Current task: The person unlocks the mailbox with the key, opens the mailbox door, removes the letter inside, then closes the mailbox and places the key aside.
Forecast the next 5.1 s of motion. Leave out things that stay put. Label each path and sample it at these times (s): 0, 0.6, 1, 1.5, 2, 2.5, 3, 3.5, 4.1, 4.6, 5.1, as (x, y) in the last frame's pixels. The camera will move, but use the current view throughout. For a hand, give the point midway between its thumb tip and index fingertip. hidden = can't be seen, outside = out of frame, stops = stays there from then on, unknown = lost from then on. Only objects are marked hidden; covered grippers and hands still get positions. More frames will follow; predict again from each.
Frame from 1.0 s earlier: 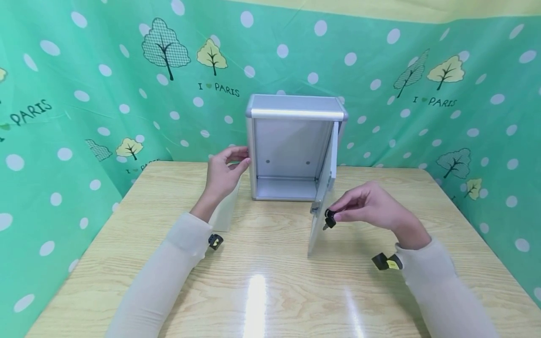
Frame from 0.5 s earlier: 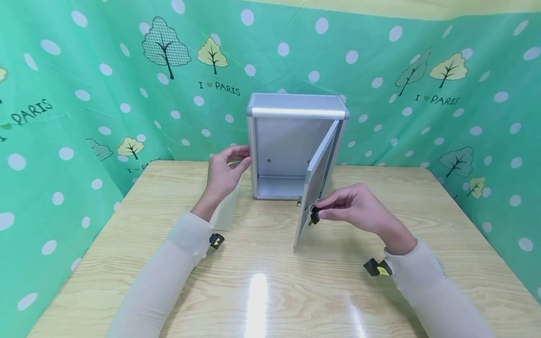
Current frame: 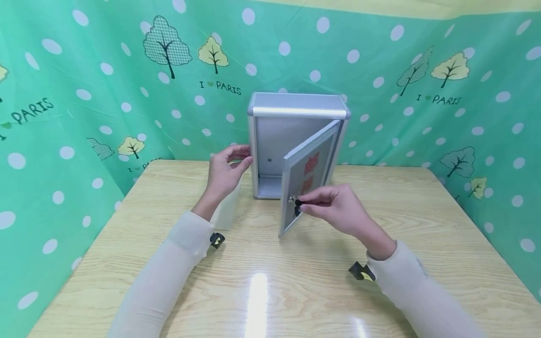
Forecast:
silver mailbox door with red characters: (309, 177) (300, 171) (297, 166) (296, 162) stops
bunch of black-headed keys: (298, 207) (280, 192) (273, 184) (268, 174) (266, 170) (266, 170) (266, 170) (266, 171) hidden hidden (269, 164)
right hand: (298, 207) (279, 195) (272, 187) (266, 177) (264, 172) (264, 170) (263, 170) (262, 171) stops

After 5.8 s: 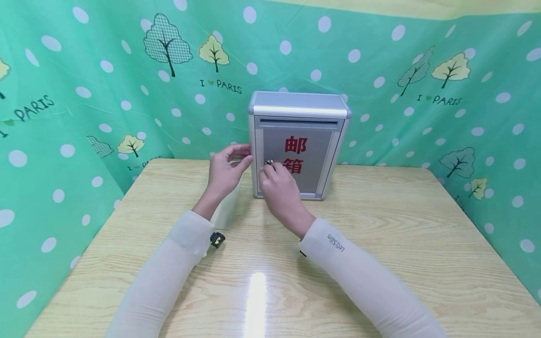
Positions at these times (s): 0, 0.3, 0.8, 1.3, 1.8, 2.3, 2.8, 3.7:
bunch of black-headed keys: (270, 164) (269, 164) (269, 166) (266, 182) (267, 193) (271, 206) (274, 209) (276, 210)
right hand: (261, 174) (261, 174) (262, 174) (263, 178) (266, 188) (271, 201) (276, 205) (275, 195)

